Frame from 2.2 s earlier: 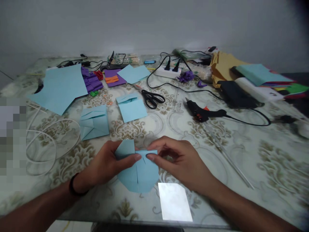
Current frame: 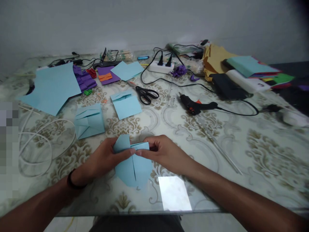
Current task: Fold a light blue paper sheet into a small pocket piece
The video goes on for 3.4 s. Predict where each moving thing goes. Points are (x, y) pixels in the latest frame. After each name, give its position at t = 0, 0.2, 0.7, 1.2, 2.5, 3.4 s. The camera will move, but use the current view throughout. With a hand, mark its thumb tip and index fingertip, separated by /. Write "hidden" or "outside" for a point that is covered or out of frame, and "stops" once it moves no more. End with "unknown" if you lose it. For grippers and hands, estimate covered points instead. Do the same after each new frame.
light blue folded paper: (133, 162) (133, 163) (133, 163) (133, 166) (129, 151) (135, 158)
left hand: (135, 151)/(129, 153) (134, 148)/(125, 156) (133, 152)/(126, 158) (134, 152)/(128, 159) (129, 139)/(129, 134) (136, 157)/(133, 155)
right hand: (135, 153)/(146, 157) (134, 154)/(147, 157) (134, 153)/(146, 157) (135, 150)/(141, 155) (144, 157)/(132, 155) (138, 151)/(141, 150)

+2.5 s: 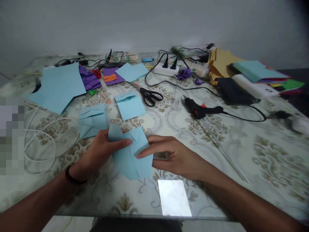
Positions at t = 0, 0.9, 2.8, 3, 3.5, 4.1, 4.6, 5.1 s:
light blue folded paper: (133, 153) (139, 160) (136, 160) (136, 162) (138, 170) (136, 155) (134, 158) (135, 161)
left hand: (133, 140)/(132, 135) (139, 159)/(136, 156) (138, 156)/(131, 162) (138, 160)/(127, 165) (138, 166)/(127, 170) (135, 148)/(134, 150) (135, 145)/(131, 147) (136, 147)/(131, 152)
right hand: (147, 159)/(137, 157) (142, 153)/(145, 152) (144, 143)/(151, 157) (139, 152)/(150, 163) (141, 159)/(151, 170) (141, 146)/(146, 155) (143, 144)/(152, 159) (142, 145)/(146, 155)

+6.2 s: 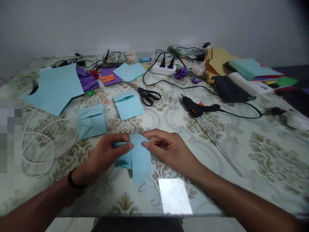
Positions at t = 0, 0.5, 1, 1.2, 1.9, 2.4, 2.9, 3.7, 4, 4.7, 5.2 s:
light blue folded paper: (135, 157) (134, 160) (135, 158) (136, 159) (139, 164) (138, 163) (135, 151) (138, 156) (138, 155) (135, 150) (136, 147)
left hand: (134, 144)/(131, 148) (131, 144)/(133, 140) (134, 146)/(134, 144) (134, 146)/(134, 146) (137, 149)/(138, 148) (137, 148)/(137, 152) (132, 143)/(130, 139) (134, 147)/(133, 145) (135, 148)/(137, 148) (135, 150)/(137, 147) (135, 149)/(134, 147)
right hand: (142, 143)/(139, 139) (143, 148)/(138, 147) (141, 147)/(139, 139) (140, 146)/(141, 148) (139, 150)/(142, 155) (141, 146)/(143, 154) unknown

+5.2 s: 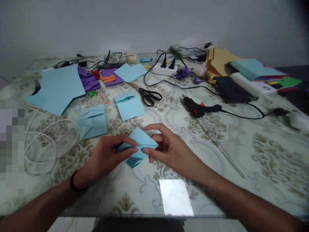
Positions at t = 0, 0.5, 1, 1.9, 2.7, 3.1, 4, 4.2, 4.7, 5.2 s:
light blue folded paper: (137, 147) (135, 152) (134, 153) (133, 153) (132, 155) (142, 162) (141, 163) (141, 165) (141, 167) (138, 156)
left hand: (136, 149)/(135, 147) (138, 152)/(132, 136) (138, 152)/(133, 140) (138, 151)/(133, 139) (138, 149)/(132, 140) (142, 156)/(137, 158) (137, 150)/(135, 155) (138, 154)/(139, 155) (131, 154)/(127, 155) (135, 147)/(136, 145)
right hand: (142, 150)/(143, 133) (141, 148)/(150, 158) (140, 151)/(150, 156) (142, 144)/(148, 152) (138, 154)/(149, 163) (141, 152)/(144, 153) (144, 154)/(146, 155) (143, 157)/(145, 159) (145, 157)/(145, 160) (143, 147)/(146, 151)

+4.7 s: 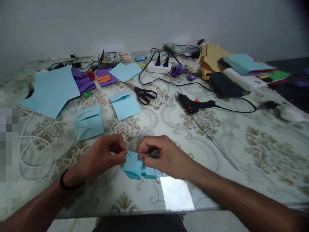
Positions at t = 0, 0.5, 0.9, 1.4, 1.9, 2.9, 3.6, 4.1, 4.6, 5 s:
light blue folded paper: (138, 166) (134, 155) (133, 168) (129, 162) (125, 137) (142, 167) (138, 165) (134, 150) (133, 167) (128, 161)
left hand: (127, 153)/(123, 155) (131, 146)/(132, 144) (133, 156)/(134, 163) (130, 150)/(128, 158) (117, 131)/(115, 136) (135, 156)/(128, 165) (129, 151)/(129, 159) (124, 140)/(123, 146) (134, 156)/(135, 163) (127, 149)/(127, 156)
right hand: (141, 156)/(141, 158) (138, 146)/(142, 150) (139, 159)/(139, 160) (147, 151)/(148, 151) (141, 142)/(140, 140) (137, 154)/(140, 154) (141, 156)/(143, 156) (140, 145)/(145, 144) (138, 159)/(139, 158) (146, 153)/(147, 152)

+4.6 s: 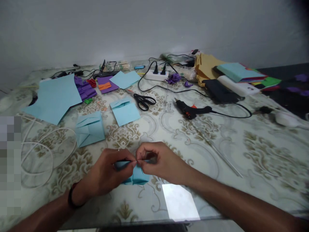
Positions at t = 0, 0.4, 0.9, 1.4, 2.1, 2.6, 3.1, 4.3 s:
light blue folded paper: (134, 173) (128, 167) (132, 168) (132, 160) (133, 162) (133, 153) (130, 162) (132, 158)
black hot glue gun: (190, 110) (190, 110) (190, 110) (190, 110) (190, 110) (187, 111) (220, 100) (158, 149)
left hand: (135, 162)/(136, 169) (128, 155)/(128, 162) (134, 158)/(134, 163) (133, 157)/(136, 155) (137, 153)/(139, 142) (131, 154)/(136, 139) (132, 148)/(135, 145) (131, 146)/(134, 137)
right hand: (139, 165)/(139, 164) (146, 159)/(147, 158) (141, 160)/(144, 160) (138, 151)/(142, 156) (137, 154)/(142, 160) (199, 116)/(190, 107) (201, 111)/(203, 114) (150, 151)/(156, 153)

